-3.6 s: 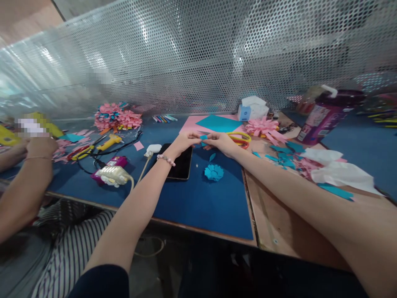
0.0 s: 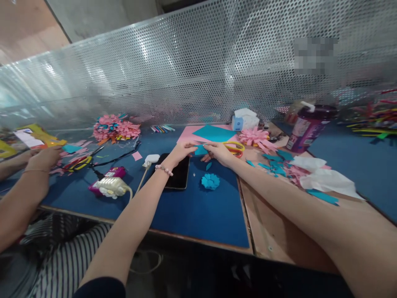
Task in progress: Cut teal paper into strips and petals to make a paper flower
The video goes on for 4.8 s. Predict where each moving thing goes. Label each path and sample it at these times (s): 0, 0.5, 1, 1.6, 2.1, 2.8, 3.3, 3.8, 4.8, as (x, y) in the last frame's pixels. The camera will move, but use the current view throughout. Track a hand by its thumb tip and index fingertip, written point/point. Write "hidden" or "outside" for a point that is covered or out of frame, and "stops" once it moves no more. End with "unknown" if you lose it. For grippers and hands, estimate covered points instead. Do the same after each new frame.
small teal paper piece: (200, 151) (200, 148) (200, 147) (200, 147) (197, 145) (195, 145) (194, 143) (190, 140) (184, 136)
red and yellow scissors: (233, 147) (233, 147) (233, 147) (233, 147) (233, 147) (223, 149) (213, 137) hidden (219, 136)
left hand: (198, 148)/(199, 147) (199, 149)/(200, 148) (198, 148)/(199, 147) (198, 147)/(199, 146) (199, 147)/(199, 148) (198, 147)/(198, 145) (196, 145)/(194, 145) (192, 142)/(190, 142) (189, 137)/(185, 138)
right hand: (203, 147)/(202, 148) (202, 148)/(204, 149) (201, 154)/(199, 137) (202, 148)/(202, 147) (200, 149)/(200, 153) (223, 151)/(228, 149) (217, 142)/(215, 141) unknown

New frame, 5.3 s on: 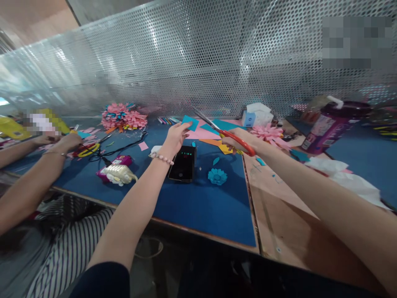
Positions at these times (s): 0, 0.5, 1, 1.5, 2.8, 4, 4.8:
small teal paper piece: (190, 123) (192, 124) (192, 125) (193, 125) (193, 127) (176, 123) (180, 128)
red and yellow scissors: (223, 133) (222, 137) (222, 138) (223, 138) (222, 139) (229, 147) (229, 147)
left hand: (192, 123)/(190, 124) (193, 124)/(192, 124) (194, 125)/(193, 124) (195, 126)/(193, 125) (195, 127)/(194, 126) (175, 123)/(175, 123) (182, 127)/(181, 128)
right hand: (220, 144)/(224, 143) (221, 148)/(225, 148) (224, 148)/(225, 148) (224, 148)/(225, 148) (225, 147)/(230, 150) (205, 146)/(201, 137) (194, 146)/(193, 145)

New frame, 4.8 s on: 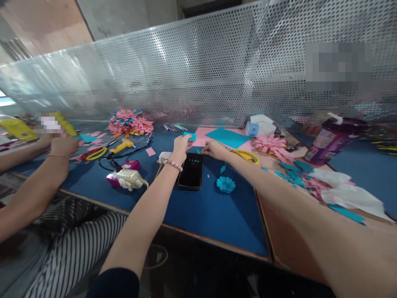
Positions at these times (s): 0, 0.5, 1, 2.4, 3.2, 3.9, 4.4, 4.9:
small teal paper piece: (190, 137) (200, 145) (205, 144) (201, 140) (206, 145) (201, 148) stops
teal paper petal: hidden hidden (205, 152) (209, 145) (216, 149) (218, 164) stops
left hand: (192, 136)/(191, 137) (202, 149)/(199, 148) (206, 146)/(205, 148) (203, 139)/(201, 141) (209, 144)/(207, 144) (199, 149)/(199, 143) (197, 149)/(200, 147) (201, 141)/(201, 140)

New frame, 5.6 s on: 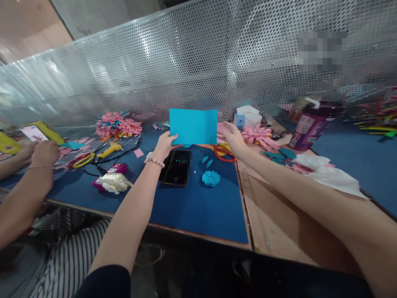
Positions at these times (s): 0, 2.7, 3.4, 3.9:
red and yellow scissors: (222, 151) (222, 151) (225, 146) (228, 136)
large teal paper sheet: (194, 127) (198, 128) (180, 120) (174, 119)
left hand: (180, 135)/(180, 132) (196, 136)/(197, 132) (178, 128)/(176, 124) (170, 125)/(171, 125)
right hand: (222, 133)/(221, 120) (217, 131)/(215, 136) (226, 147)/(234, 152) (231, 137)/(233, 133)

